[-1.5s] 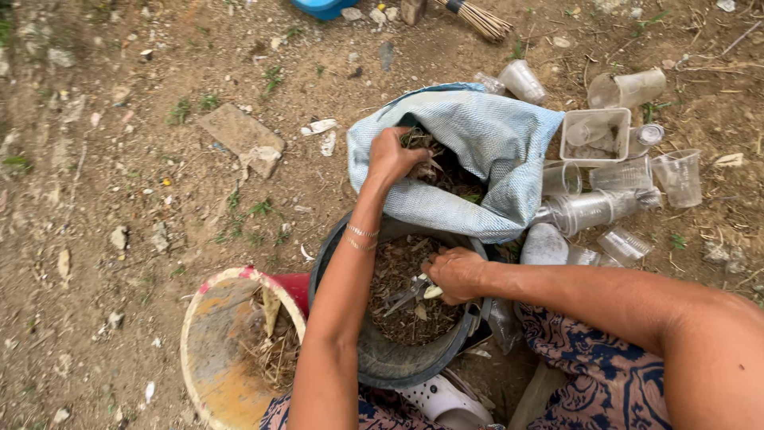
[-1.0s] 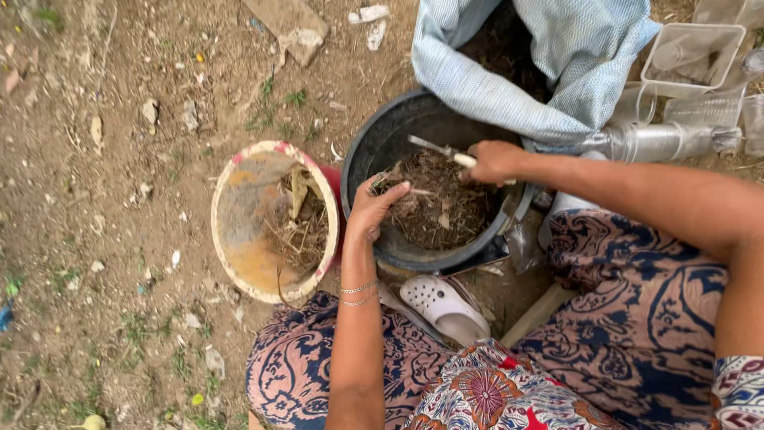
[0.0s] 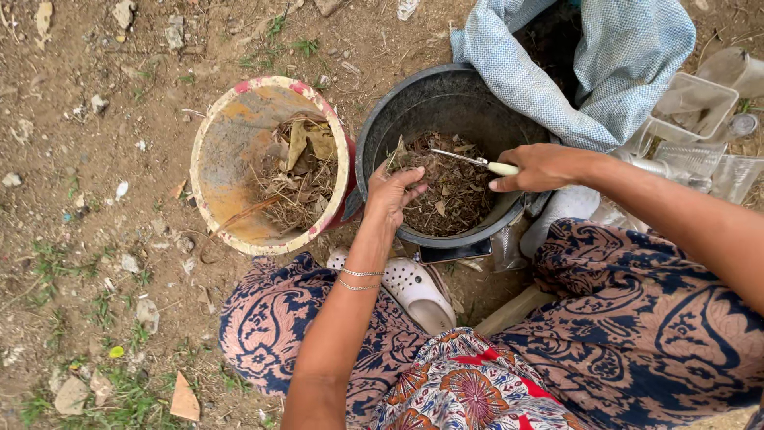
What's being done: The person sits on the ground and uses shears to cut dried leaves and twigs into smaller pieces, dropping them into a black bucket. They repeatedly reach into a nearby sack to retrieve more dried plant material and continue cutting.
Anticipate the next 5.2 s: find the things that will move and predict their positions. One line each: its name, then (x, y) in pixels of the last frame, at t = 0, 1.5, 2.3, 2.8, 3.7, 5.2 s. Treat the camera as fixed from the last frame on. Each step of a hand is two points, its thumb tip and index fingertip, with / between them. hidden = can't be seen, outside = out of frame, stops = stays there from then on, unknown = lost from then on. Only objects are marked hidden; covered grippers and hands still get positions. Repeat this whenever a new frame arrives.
left hand: (420, 171)/(404, 155) (429, 170)/(394, 160) (426, 170)/(392, 163) (430, 172)/(400, 154) (438, 172)/(420, 163) (427, 169)/(420, 159)

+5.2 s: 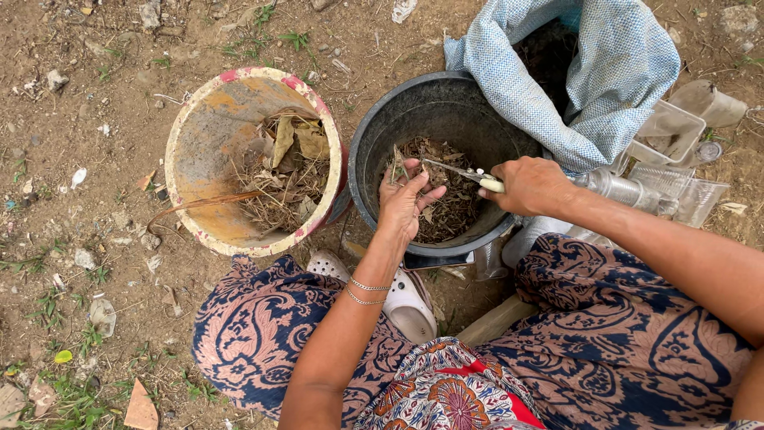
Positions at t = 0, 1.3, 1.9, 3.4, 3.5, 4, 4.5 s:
handful of dried leaves and twigs: (400, 167) (397, 170) (395, 169) (391, 168) (392, 168) (384, 171) (380, 170)

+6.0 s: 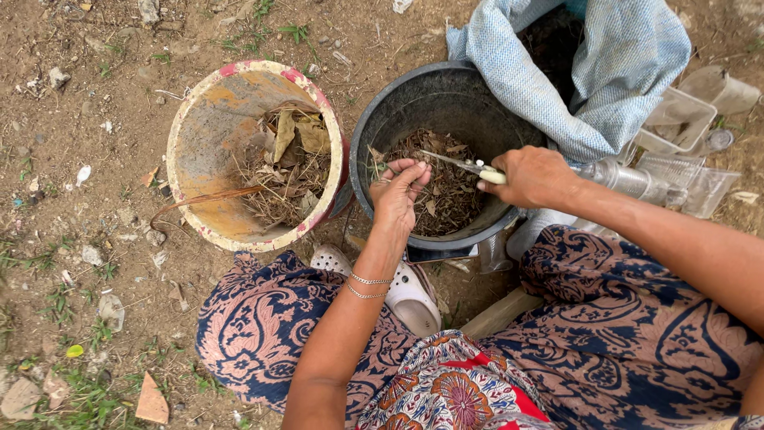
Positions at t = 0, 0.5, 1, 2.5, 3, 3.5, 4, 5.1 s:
shears with cream handles: (475, 168) (486, 150) (487, 147) (471, 176) (477, 173) (477, 177) stops
left hand: (419, 165)/(412, 162) (417, 180)/(419, 168) (420, 180)/(423, 167) (419, 174)/(416, 169) (414, 172)/(413, 167) (417, 173)/(416, 168) (425, 180)/(422, 170) (418, 176)/(413, 164)
right hand: (479, 189)/(503, 185) (488, 171)/(509, 163) (489, 170)/(510, 161) (472, 197)/(493, 185) (476, 194)/(500, 186) (480, 196)/(499, 180) (479, 197)/(506, 180) (478, 200)/(498, 193)

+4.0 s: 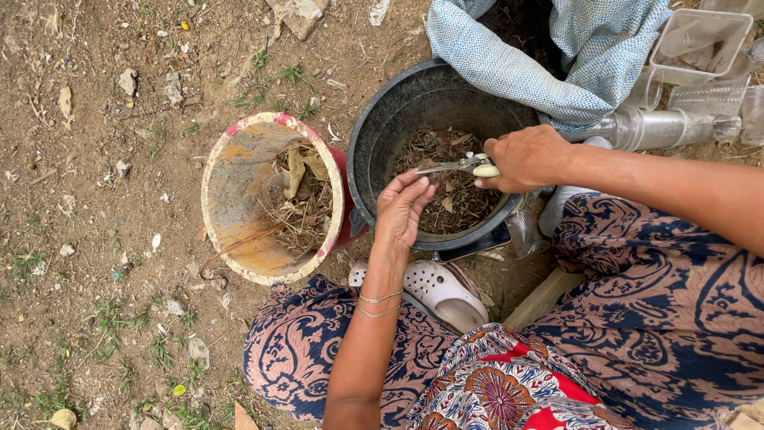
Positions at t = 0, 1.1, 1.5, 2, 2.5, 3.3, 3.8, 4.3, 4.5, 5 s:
shears with cream handles: (470, 165) (469, 169) (465, 167) (464, 167) (470, 166) (466, 165) (458, 136) (477, 164) (469, 152) (481, 149)
small dried twig: (425, 174) (411, 171) (407, 167) (423, 172) (417, 171) (418, 171) hidden hidden hidden hidden
left hand: (423, 181)/(418, 172) (415, 178)/(409, 168) (411, 175)/(404, 169) (421, 178)/(415, 174) (414, 174)/(407, 169) (414, 176)/(409, 171) (388, 170)/(383, 162) (397, 171)/(395, 165) (443, 216)/(438, 205) (449, 232)/(449, 228)
right hand: (476, 184)/(503, 160) (475, 188)/(499, 175) (471, 186)/(497, 171) (469, 186)/(496, 169) (476, 187)/(502, 166) (472, 185)/(500, 171) (479, 138)/(486, 116) (482, 174)/(485, 162) (492, 146)/(491, 127) (502, 144)/(502, 120)

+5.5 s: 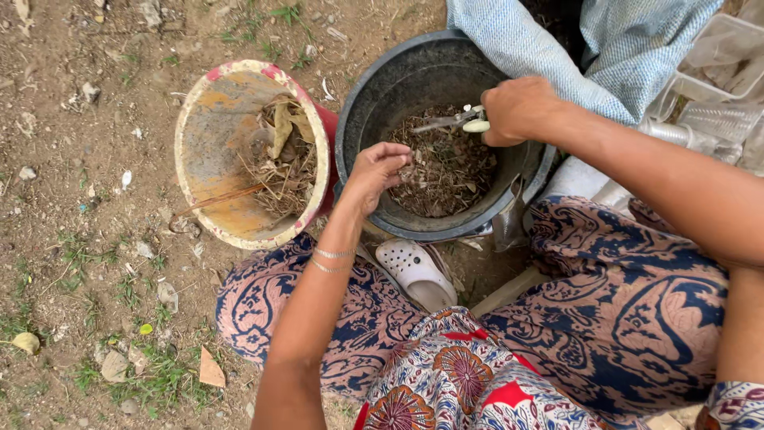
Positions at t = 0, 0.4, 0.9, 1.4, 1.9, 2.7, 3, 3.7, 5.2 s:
shears with cream handles: (466, 119) (460, 150) (447, 161) (452, 161) (453, 165) (454, 164) (467, 158) (461, 168) (452, 170)
left hand: (402, 159)/(405, 154) (387, 156)/(385, 152) (390, 154)/(391, 152) (400, 164)/(388, 154) (407, 168)/(394, 156) (424, 176)/(410, 161) (407, 170)/(394, 159) (405, 170)/(391, 162) (416, 173)/(407, 167)
right hand: (494, 136)/(505, 116) (465, 178)/(498, 169) (446, 185)/(472, 171) (450, 185)/(476, 174) (450, 188)/(478, 178) (453, 187)/(477, 171) (467, 184)/(494, 163) (461, 186)/(491, 176) (448, 186)/(481, 178)

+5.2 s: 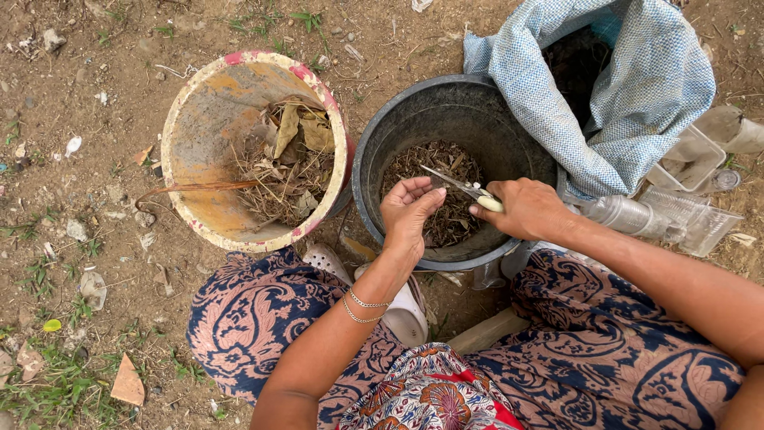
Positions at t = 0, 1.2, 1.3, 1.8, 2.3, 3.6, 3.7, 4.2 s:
left hand: (441, 190)/(431, 181) (441, 188)/(431, 178) (442, 187)/(432, 178) (442, 188)/(433, 183) (433, 184)/(429, 176) stops
right hand: (470, 209)/(498, 209) (474, 213)/(501, 205) (472, 214)/(498, 204) (475, 212)/(502, 212) (487, 212)/(503, 226) (473, 212)/(490, 203) (477, 213)/(494, 202) (472, 217)/(492, 208)

